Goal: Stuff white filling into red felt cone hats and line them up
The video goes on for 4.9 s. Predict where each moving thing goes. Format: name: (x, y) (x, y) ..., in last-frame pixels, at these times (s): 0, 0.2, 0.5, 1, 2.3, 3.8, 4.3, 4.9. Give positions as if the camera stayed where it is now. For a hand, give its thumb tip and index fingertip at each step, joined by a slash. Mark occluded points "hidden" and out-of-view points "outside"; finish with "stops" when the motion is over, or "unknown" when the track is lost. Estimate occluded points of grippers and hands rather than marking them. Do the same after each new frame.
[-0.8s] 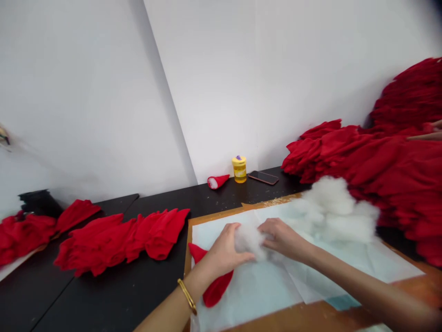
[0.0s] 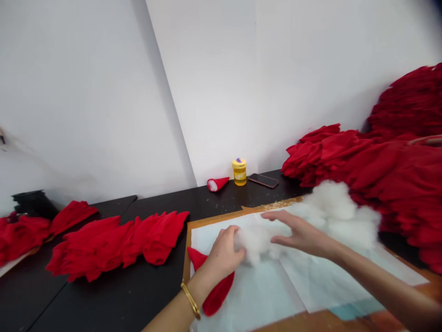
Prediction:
tuft of white filling: (255, 243) (261, 242) (274, 244) (266, 243) (256, 238) (247, 241) (242, 244) (241, 246)
left hand: (240, 251)/(242, 234) (248, 245)/(242, 221) (281, 260)/(278, 241) (260, 232)/(266, 235) (240, 223)/(236, 217) (251, 244)/(244, 237) (228, 246)/(228, 221) (232, 252)/(233, 239)
right hand: (271, 239)/(262, 220) (290, 243)/(279, 220) (282, 246)/(276, 246) (278, 236)/(279, 240) (278, 219)/(280, 224) (300, 212)/(295, 216) (254, 250)/(243, 216) (253, 259)/(238, 229)

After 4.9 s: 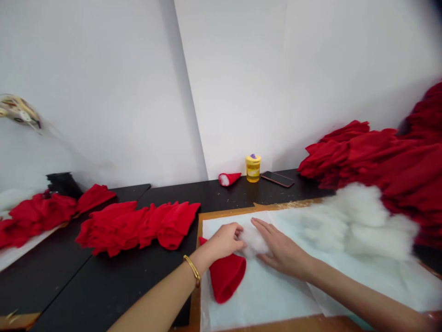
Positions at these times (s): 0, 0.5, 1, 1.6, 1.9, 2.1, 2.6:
red felt cone hat: (224, 273) (224, 273) (232, 270) (243, 252) (254, 269) (238, 286) (217, 274)
tuft of white filling: (253, 241) (246, 250) (263, 261) (273, 298) outside outside (242, 299)
left hand: (244, 246)/(244, 233) (239, 253)/(240, 241) (226, 253)/(229, 252) (260, 279)/(268, 277) (251, 298)/(245, 279) (228, 265)/(203, 238) (221, 267)/(210, 253)
right hand: (264, 254)/(251, 224) (254, 248)/(246, 248) (255, 256)/(247, 265) (241, 270)/(235, 274) (250, 277)/(230, 268) (238, 287)/(223, 273) (227, 305)/(221, 266)

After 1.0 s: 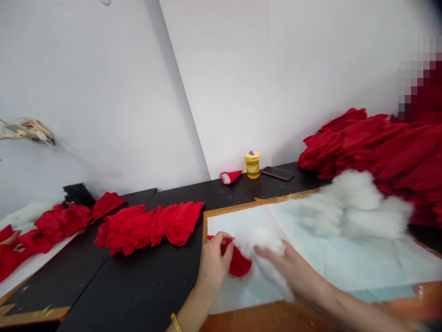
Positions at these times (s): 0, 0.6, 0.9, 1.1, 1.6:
red felt cone hat: (235, 258) (242, 240) (250, 252) (238, 267) (221, 261)
tuft of white filling: (261, 247) (273, 280) (276, 305) (262, 319) (245, 282)
left hand: (229, 245)/(233, 244) (258, 262)/(266, 261) (249, 276)/(243, 260) (228, 251)/(206, 231) (224, 255)/(215, 245)
right hand: (253, 242)/(248, 252) (243, 257)/(238, 262) (250, 261)/(232, 255) (239, 269)/(225, 259) (231, 287)/(225, 254)

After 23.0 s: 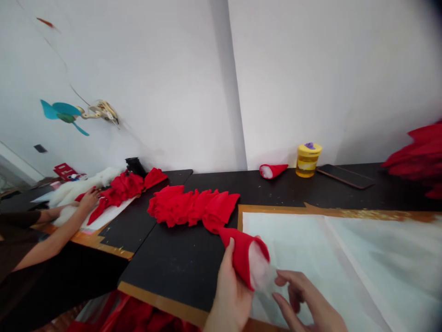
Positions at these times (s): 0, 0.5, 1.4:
red felt cone hat: (244, 255) (262, 261) (257, 262)
left hand: (236, 239)/(254, 236) (252, 248)/(260, 243) (257, 256)/(254, 244)

